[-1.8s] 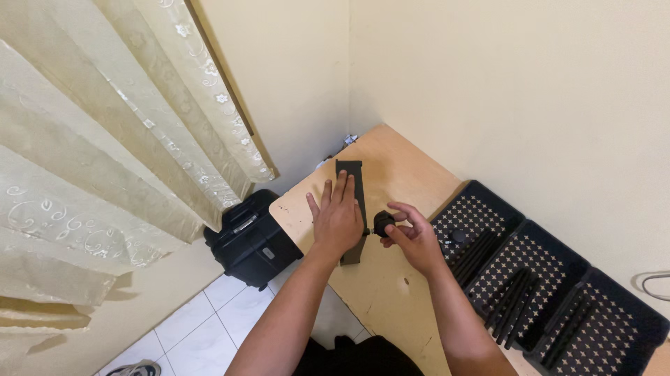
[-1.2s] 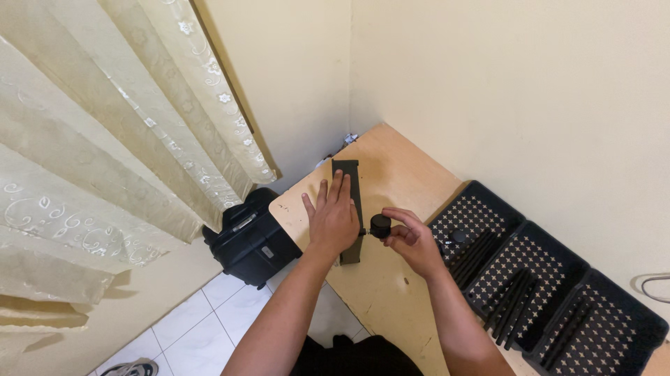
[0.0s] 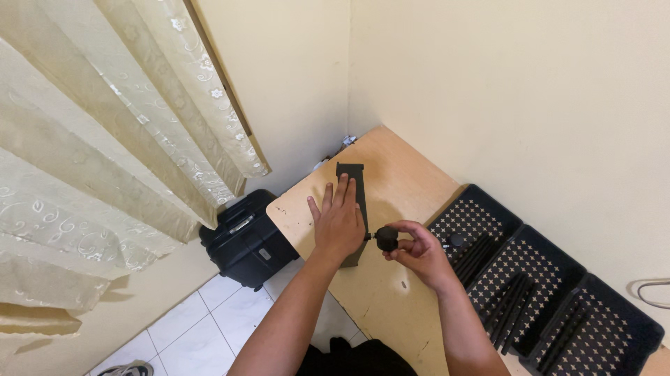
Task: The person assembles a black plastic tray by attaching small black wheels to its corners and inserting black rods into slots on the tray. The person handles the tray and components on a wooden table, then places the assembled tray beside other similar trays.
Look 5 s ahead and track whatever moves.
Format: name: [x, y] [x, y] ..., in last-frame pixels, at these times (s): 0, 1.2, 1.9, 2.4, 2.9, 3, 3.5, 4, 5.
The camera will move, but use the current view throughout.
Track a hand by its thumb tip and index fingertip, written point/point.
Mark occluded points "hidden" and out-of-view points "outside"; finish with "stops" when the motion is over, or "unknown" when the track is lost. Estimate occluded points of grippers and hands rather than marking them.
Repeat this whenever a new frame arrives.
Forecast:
right hand: [393, 253]/[392, 227] [388, 241]/[385, 228] [386, 262]/[384, 236] [384, 253]/[381, 226] [384, 241]/[381, 217] [383, 245]/[380, 222] stops

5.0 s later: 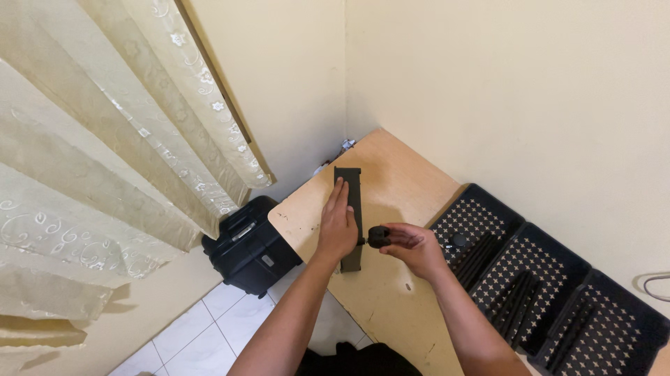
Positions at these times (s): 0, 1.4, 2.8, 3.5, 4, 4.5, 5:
black perforated plastic tray: [351, 217] [351, 217] [356, 216] [348, 215] [342, 217] [325, 225] [335, 226]
black caster wheel: [378, 237] [376, 238] [383, 237] [377, 234] [366, 240] [321, 245] [305, 253]
left hand: [348, 209]/[344, 183] [347, 208]/[345, 181] [352, 207]/[337, 183] [343, 209]/[334, 188] [331, 206]/[320, 182] [290, 218]/[281, 196] [285, 218]/[285, 211]
right hand: [384, 249]/[381, 226] [381, 250]/[377, 226] [388, 249]/[386, 225] [375, 250]/[373, 221] [395, 243]/[384, 243] [378, 259]/[376, 259] [390, 244]/[391, 240]

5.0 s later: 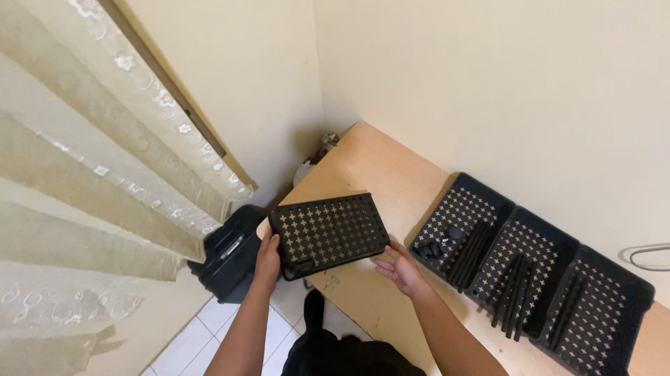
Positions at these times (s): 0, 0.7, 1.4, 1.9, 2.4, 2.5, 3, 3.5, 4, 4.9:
black perforated plastic tray: [329, 234] [366, 212] [384, 209] [384, 211] [381, 191] [378, 189] [370, 181] stops
black caster wheel: [300, 267] [361, 257] [385, 253] [386, 252] [407, 230] [407, 226] [411, 206] stops
black caster wheel: [454, 233] [454, 233] [454, 233] [454, 233] [454, 233] [454, 233] [454, 233] [456, 227] [456, 227] [411, 231]
left hand: [275, 235]/[274, 226] [322, 214]/[328, 237] [345, 218]/[357, 239] [351, 227]/[339, 213] [362, 231]/[347, 213] [361, 232]/[347, 213] [364, 240]/[353, 215] [364, 243]/[353, 224] [360, 254]/[347, 238] [402, 233]/[399, 225]
right hand: [388, 248]/[388, 241] [393, 224]/[391, 222] [395, 242]/[396, 240] [380, 250]/[385, 251] [397, 234]/[413, 231] [398, 230]/[416, 228] [414, 218]/[427, 210] [457, 228]/[470, 219] [458, 228]/[467, 222] [419, 230]/[419, 224]

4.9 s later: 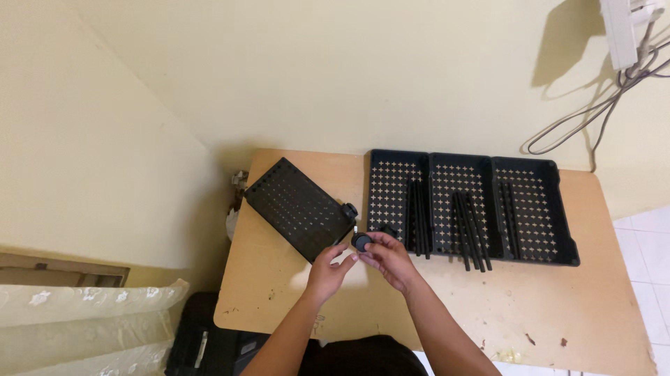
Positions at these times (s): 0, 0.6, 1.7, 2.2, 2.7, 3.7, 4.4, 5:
black caster wheel: [361, 241] [283, 257] [302, 257] [309, 257] [315, 257] [311, 269] stops
left hand: [356, 257]/[348, 247] [295, 262]/[286, 250] [304, 268]/[309, 252] [311, 267]/[314, 246] [320, 266]/[315, 243] [310, 284]/[317, 263] [306, 276]/[315, 257] [314, 268]/[315, 252]
right hand: [368, 245]/[365, 237] [332, 256]/[331, 243] [338, 255]/[330, 238] [342, 256]/[331, 241] [344, 260]/[331, 241] [331, 256]/[330, 236] [328, 257]/[323, 239] [329, 257]/[323, 240]

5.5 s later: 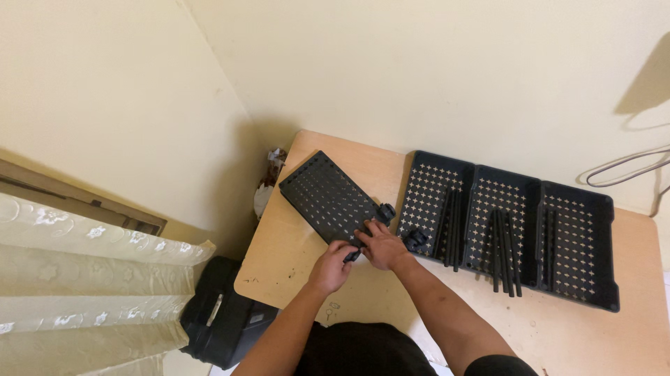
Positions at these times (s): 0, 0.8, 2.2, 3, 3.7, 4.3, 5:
left hand: [349, 264]/[355, 249] [341, 270]/[347, 251] [346, 270]/[350, 265] [353, 264]/[353, 248] [346, 270]/[349, 256] [339, 260]/[334, 241] [348, 256]/[350, 243]

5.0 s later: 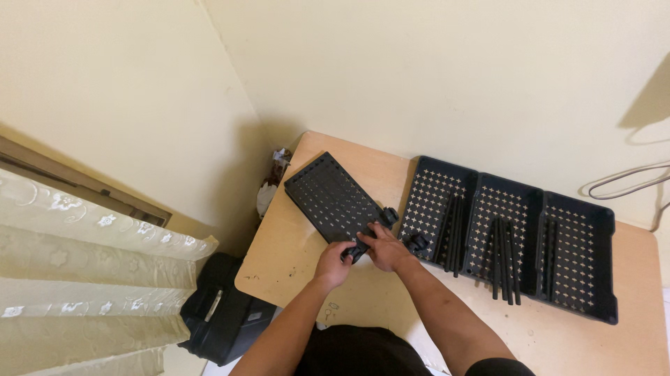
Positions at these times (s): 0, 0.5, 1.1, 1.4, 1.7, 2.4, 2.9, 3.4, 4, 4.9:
black perforated plastic tray: [335, 205] [335, 206] [336, 205] [336, 206] [336, 206] [335, 207] [334, 207] [335, 205] [337, 205] [346, 228]
black caster wheel: [351, 253] [353, 261] [347, 260] [344, 263] [345, 263] [345, 260] [343, 260] [344, 257] [347, 258] [376, 275]
left hand: [350, 258]/[353, 245] [360, 264]/[357, 251] [353, 264]/[345, 247] [351, 263]/[343, 257] [348, 259]/[348, 258] [348, 262]/[349, 256] [350, 259]/[345, 256] [352, 261]/[346, 256] [352, 260]/[346, 254] [381, 273]/[374, 267]
right hand: [369, 252]/[358, 234] [368, 253]/[358, 234] [369, 253]/[358, 234] [369, 253]/[359, 235] [369, 254]/[359, 235] [370, 254]/[359, 236] [372, 253]/[360, 235] [372, 253]/[361, 236] [374, 253]/[363, 234] [431, 253]/[425, 230]

